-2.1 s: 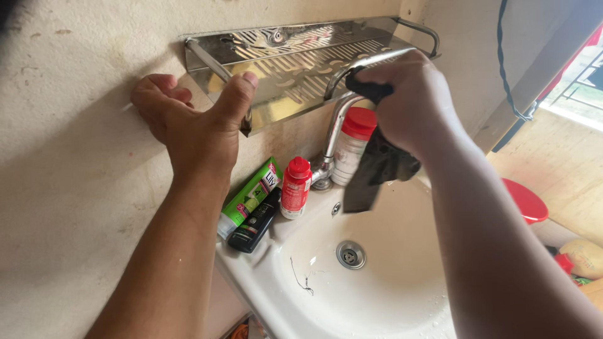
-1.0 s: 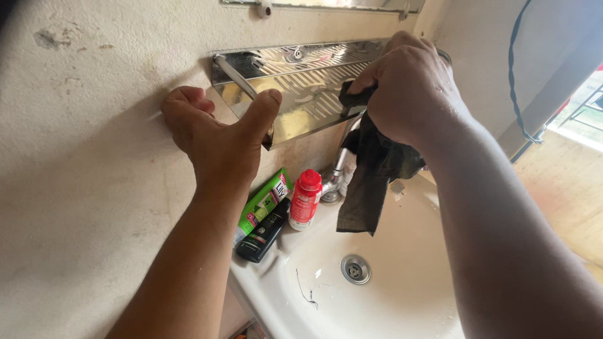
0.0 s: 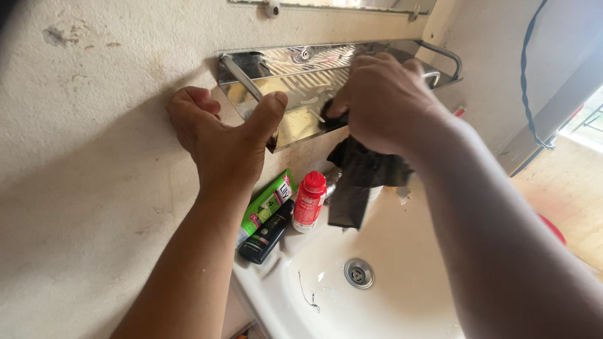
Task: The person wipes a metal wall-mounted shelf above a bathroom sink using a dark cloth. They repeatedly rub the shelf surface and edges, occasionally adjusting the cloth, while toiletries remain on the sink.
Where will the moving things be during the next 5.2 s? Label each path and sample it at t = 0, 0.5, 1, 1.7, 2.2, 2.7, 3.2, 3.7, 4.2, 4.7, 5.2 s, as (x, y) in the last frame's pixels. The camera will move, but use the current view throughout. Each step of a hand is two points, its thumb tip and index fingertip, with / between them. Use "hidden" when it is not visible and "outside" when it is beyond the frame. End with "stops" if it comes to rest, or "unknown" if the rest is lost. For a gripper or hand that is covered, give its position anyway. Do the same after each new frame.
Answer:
dark cloth: (360, 168) (348, 167) (338, 169) (348, 143) (355, 131) (346, 148) (334, 152) (333, 149) (323, 159) (316, 158) (382, 194)
left hand: (277, 99)/(208, 92) (274, 100)/(208, 91) (275, 100)/(210, 95) (278, 102)/(211, 95) (276, 100)/(210, 91) (279, 100)/(211, 93) (279, 100)/(209, 93) (282, 104)/(211, 95) (286, 110)/(200, 90) (286, 107)/(201, 90) (277, 110)/(197, 90)
right hand: (366, 111)/(331, 114) (356, 116)/(321, 115) (350, 118)/(309, 113) (348, 79)/(318, 79) (346, 69)/(310, 71) (314, 80)/(277, 69) (299, 94)/(262, 74) (294, 91)/(252, 78) (267, 106)/(243, 91) (292, 110)/(271, 106) (367, 116)/(326, 107)

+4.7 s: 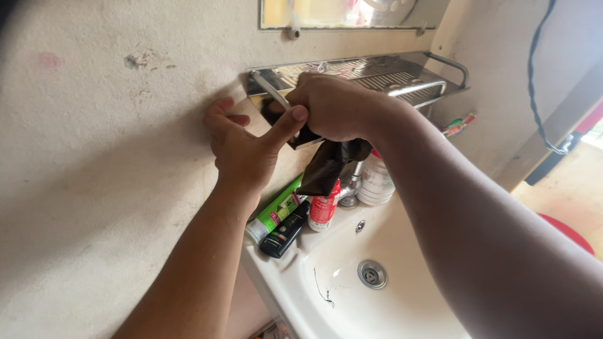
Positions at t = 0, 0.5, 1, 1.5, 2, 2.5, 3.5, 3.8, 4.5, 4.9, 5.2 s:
dark cloth: (330, 160) (391, 190) (316, 216) (423, 129) (345, 88) (367, 64) (422, 77) (425, 80) (400, 114) (351, 124) (359, 54)
left hand: (302, 115)/(229, 104) (295, 118)/(226, 104) (301, 116)/(241, 99) (306, 98)/(228, 62) (294, 111)/(283, 85) (294, 90)/(288, 97) (297, 62)/(280, 89) (295, 66)/(285, 90) (300, 69)/(280, 97) (301, 74)/(282, 102) (275, 59)/(275, 90)
right hand: (307, 118)/(289, 116) (374, 120)/(337, 114) (323, 159)/(306, 133) (474, 68)/(455, 68) (307, 100)/(298, 73) (364, 89)/(362, 71) (408, 72)/(415, 78) (412, 72)/(417, 82) (386, 81)/(391, 82) (340, 105)/(345, 99) (369, 14)/(363, 8)

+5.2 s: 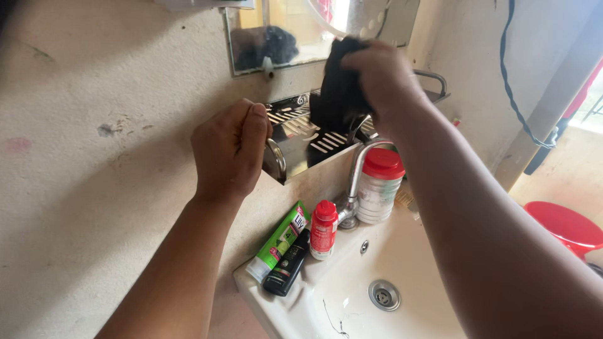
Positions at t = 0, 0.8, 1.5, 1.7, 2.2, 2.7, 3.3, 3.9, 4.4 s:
dark cloth: (339, 87) (277, 143) (314, 164) (334, 156) (329, 183) (341, 154) (342, 149) (369, 174) (341, 148)
left hand: (260, 103)/(263, 130) (263, 131)/(229, 78) (268, 128)/(282, 120) (272, 130)/(286, 124) (264, 131)/(281, 123) (271, 136)/(276, 146) (266, 133)/(274, 138) (265, 133)/(270, 136) (258, 134)/(267, 143)
right hand: (343, 52)/(338, 46) (279, 151)/(268, 150) (343, 170)/(305, 156) (362, 169)/(339, 151) (328, 178)/(311, 157) (350, 160)/(336, 153) (357, 152)/(336, 141) (370, 155)/(351, 119) (362, 160)/(343, 147)

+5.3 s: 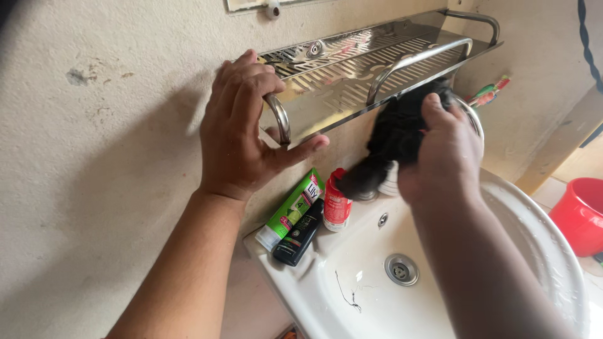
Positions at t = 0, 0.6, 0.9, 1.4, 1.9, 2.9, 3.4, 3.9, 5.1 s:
dark cloth: (400, 132) (407, 116) (394, 123) (337, 172) (323, 210) (283, 200) (387, 150) (312, 120) (313, 128)
left hand: (333, 137)/(280, 88) (335, 133)/(272, 85) (338, 132)/(271, 88) (326, 148)/(267, 98) (307, 208)/(272, 95) (334, 181)/(279, 91) (281, 109)/(274, 105) (252, 102)/(275, 91) (249, 105)/(276, 111)
right hand: (436, 93)/(423, 85) (440, 70)/(461, 76) (426, 78)/(438, 78) (346, 117)/(354, 114) (328, 149)/(337, 141) (326, 113)/(276, 110) (418, 117)/(402, 92) (330, 139)/(307, 115) (328, 153)/(305, 128)

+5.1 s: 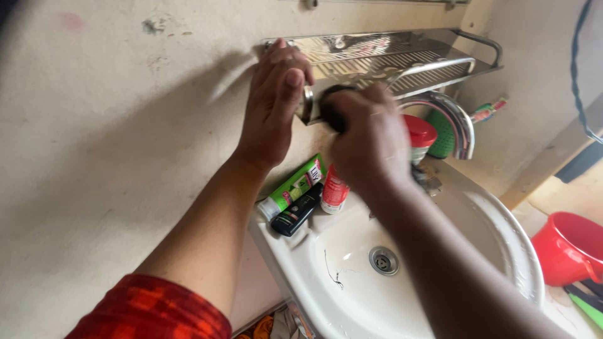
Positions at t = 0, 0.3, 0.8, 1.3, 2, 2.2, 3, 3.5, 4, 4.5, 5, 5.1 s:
dark cloth: (334, 105) (374, 94) (317, 107) (383, 34) (437, 91) (391, 71) (326, 44) (327, 98) (468, 55) (390, 112) (363, 115) (358, 131)
left hand: (291, 72)/(307, 84) (293, 71)/(306, 82) (289, 70)/(301, 83) (297, 69)/(300, 76) (294, 72)/(302, 71) (296, 72)/(304, 66) (308, 82)/(272, 33) (311, 96)/(289, 49) (325, 143)/(305, 42) (338, 114)/(303, 43) (343, 109)/(299, 55) (342, 117)/(304, 54)
right hand: (344, 130)/(327, 104) (388, 108)/(369, 87) (335, 127)/(320, 105) (372, 54)/(380, 52) (444, 45)/(447, 51) (402, 39)/(400, 57) (324, 68)/(336, 58) (317, 99)/(301, 92) (517, 11)/(510, 4) (422, 83)/(398, 57) (383, 77)/(362, 62) (371, 89)/(349, 77)

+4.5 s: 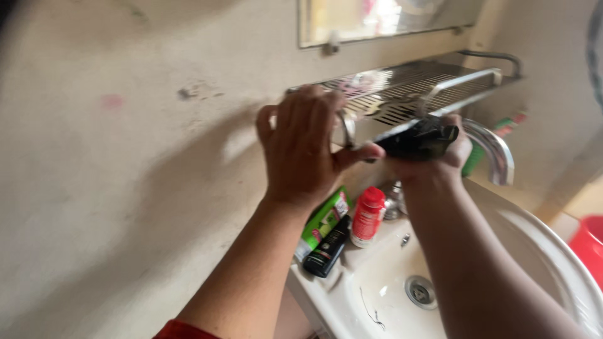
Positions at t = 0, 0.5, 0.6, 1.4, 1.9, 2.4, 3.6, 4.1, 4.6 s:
dark cloth: (417, 141) (391, 146) (388, 163) (376, 176) (382, 168) (443, 132) (513, 96) (481, 97) (474, 117)
left hand: (381, 153)/(340, 88) (384, 148)/(335, 99) (384, 155)/(340, 97) (379, 149)/(337, 122) (371, 137)/(337, 126) (396, 140)/(338, 111) (388, 128)/(335, 109) (388, 129)/(335, 113) (390, 111)/(337, 108)
right hand: (448, 112)/(421, 90) (408, 109)/(386, 97) (398, 121)/(375, 111) (368, 132)/(348, 123) (401, 133)/(364, 130) (504, 102)/(450, 92) (570, 68)/(517, 41) (544, 71)/(482, 67) (543, 82)/(478, 69)

